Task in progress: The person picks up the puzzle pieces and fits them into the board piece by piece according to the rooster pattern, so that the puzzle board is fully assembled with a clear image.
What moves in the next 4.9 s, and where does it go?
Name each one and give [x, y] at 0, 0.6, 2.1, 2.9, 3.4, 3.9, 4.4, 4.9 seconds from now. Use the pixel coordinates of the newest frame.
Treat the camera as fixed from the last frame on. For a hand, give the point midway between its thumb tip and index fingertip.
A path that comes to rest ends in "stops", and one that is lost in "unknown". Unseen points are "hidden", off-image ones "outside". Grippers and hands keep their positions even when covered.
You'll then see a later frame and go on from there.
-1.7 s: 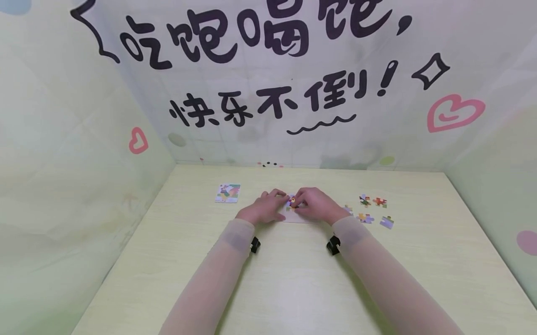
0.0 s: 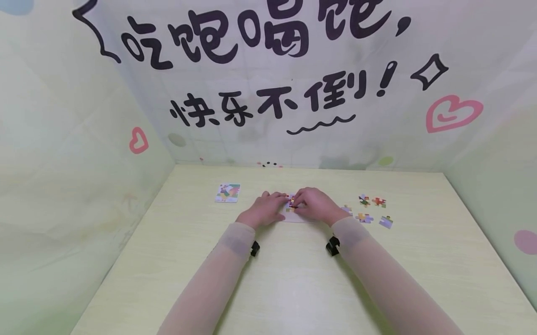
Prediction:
green multicolored puzzle piece: [364, 200] [364, 200] [364, 200] [364, 200] [365, 200] [365, 200] [361, 200] [344, 201]
right hand: [295, 210] [295, 209] [336, 200] [369, 202] [368, 203] [367, 205] [363, 205] [345, 205]

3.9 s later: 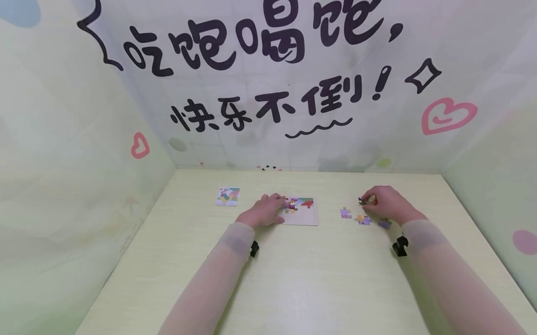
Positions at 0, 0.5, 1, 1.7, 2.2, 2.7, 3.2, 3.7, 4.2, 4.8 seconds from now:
green multicolored puzzle piece: [363, 202] [359, 201] [342, 203] [318, 208] [301, 210] stops
right hand: [365, 206] [361, 206] [343, 207] [319, 213] [302, 214] [301, 213] [300, 214] [301, 215] [301, 213] [322, 210]

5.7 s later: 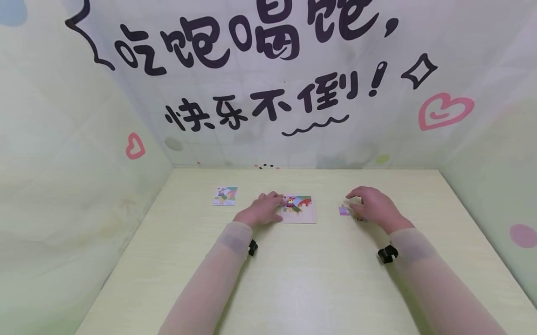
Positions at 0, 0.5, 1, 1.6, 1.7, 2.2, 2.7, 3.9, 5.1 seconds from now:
red-orange puzzle piece: [376, 200] [376, 200] [376, 200] [375, 200] [375, 200] [374, 200] [374, 199] [353, 199] [309, 205]
right hand: [351, 203] [366, 204] [376, 205] [380, 204] [380, 205] [379, 205] [379, 205] [358, 204] [316, 210]

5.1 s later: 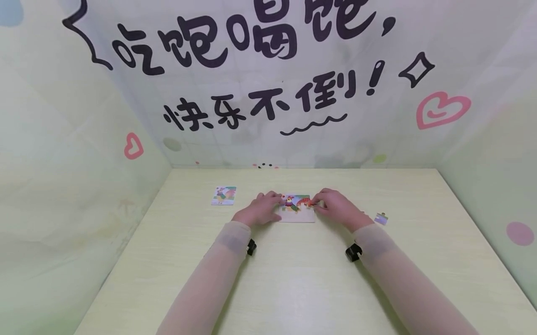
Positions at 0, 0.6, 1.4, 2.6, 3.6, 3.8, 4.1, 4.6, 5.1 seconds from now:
right hand: [315, 209] [308, 210] [309, 212] [327, 207] [345, 212] stops

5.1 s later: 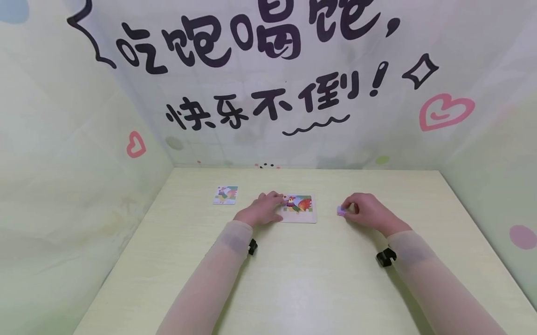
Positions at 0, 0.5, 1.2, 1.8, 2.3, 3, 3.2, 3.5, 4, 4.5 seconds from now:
purple corner puzzle piece: [342, 211] [326, 211] [303, 213] [291, 215] stops
right hand: [344, 214] [328, 214] [303, 215] [291, 218] stops

